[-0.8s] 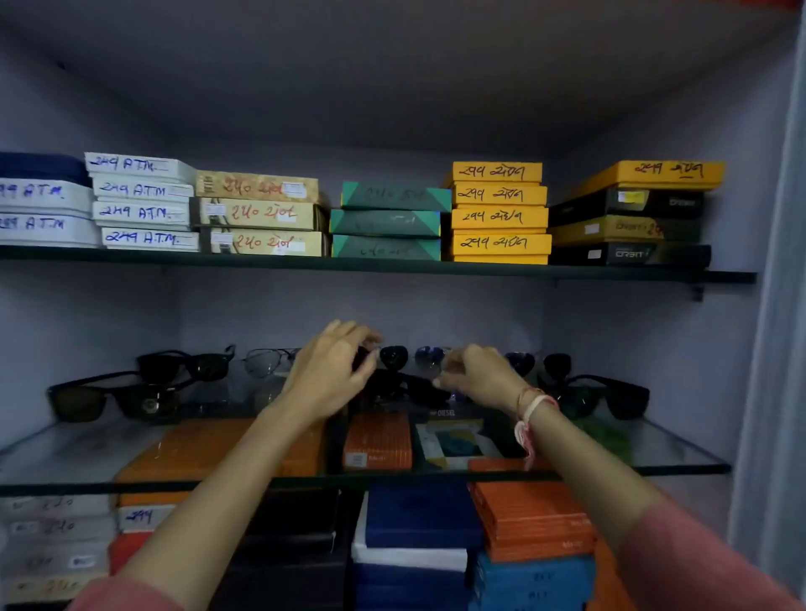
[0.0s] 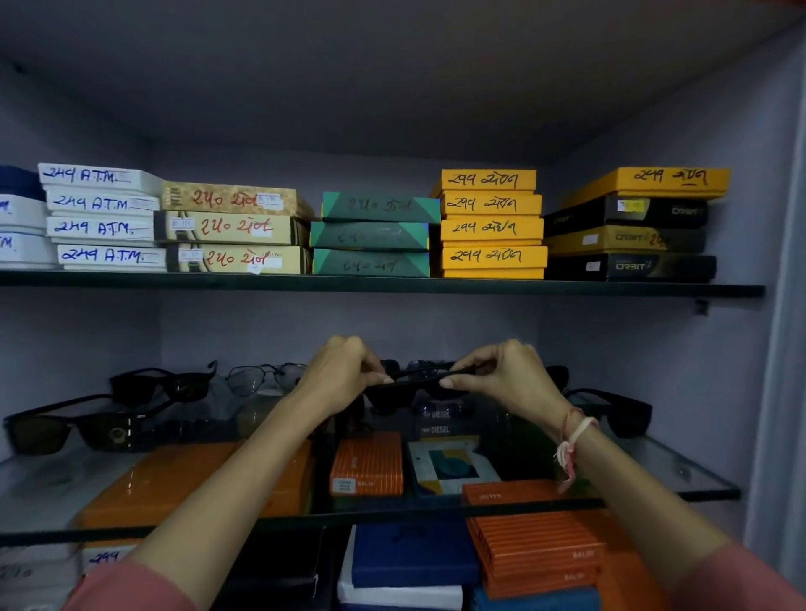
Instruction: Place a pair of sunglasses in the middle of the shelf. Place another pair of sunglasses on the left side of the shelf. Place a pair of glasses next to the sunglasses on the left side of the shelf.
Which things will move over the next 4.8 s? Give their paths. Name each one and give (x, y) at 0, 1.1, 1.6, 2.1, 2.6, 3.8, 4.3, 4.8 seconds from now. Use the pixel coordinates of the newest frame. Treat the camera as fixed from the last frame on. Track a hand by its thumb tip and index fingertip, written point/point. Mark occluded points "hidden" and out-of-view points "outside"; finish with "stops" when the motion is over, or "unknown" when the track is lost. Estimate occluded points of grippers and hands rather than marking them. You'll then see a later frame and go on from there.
black sunglasses: (413, 387) (477, 418) stops
dark olive-tinted sunglasses: hidden (326, 417) (327, 417) (327, 416) (324, 386) (363, 418) stops
brown-tinted glasses: hidden hidden hidden hidden hidden (270, 422) (241, 382) (227, 390)
left hand: (391, 377)/(385, 373) (428, 386)/(415, 398) (374, 371)/(360, 381) (306, 417)/(281, 402) (292, 375)/(290, 359) (321, 389)/(288, 398) (262, 389)/(244, 381) (234, 388)/(217, 384)
right hand: (440, 382)/(450, 375) (519, 394)/(531, 394) (463, 367)/(484, 363) (328, 419)/(363, 411) (330, 387)/(339, 381) (410, 382)/(419, 380) (363, 360)/(371, 361) (265, 374)/(279, 370)

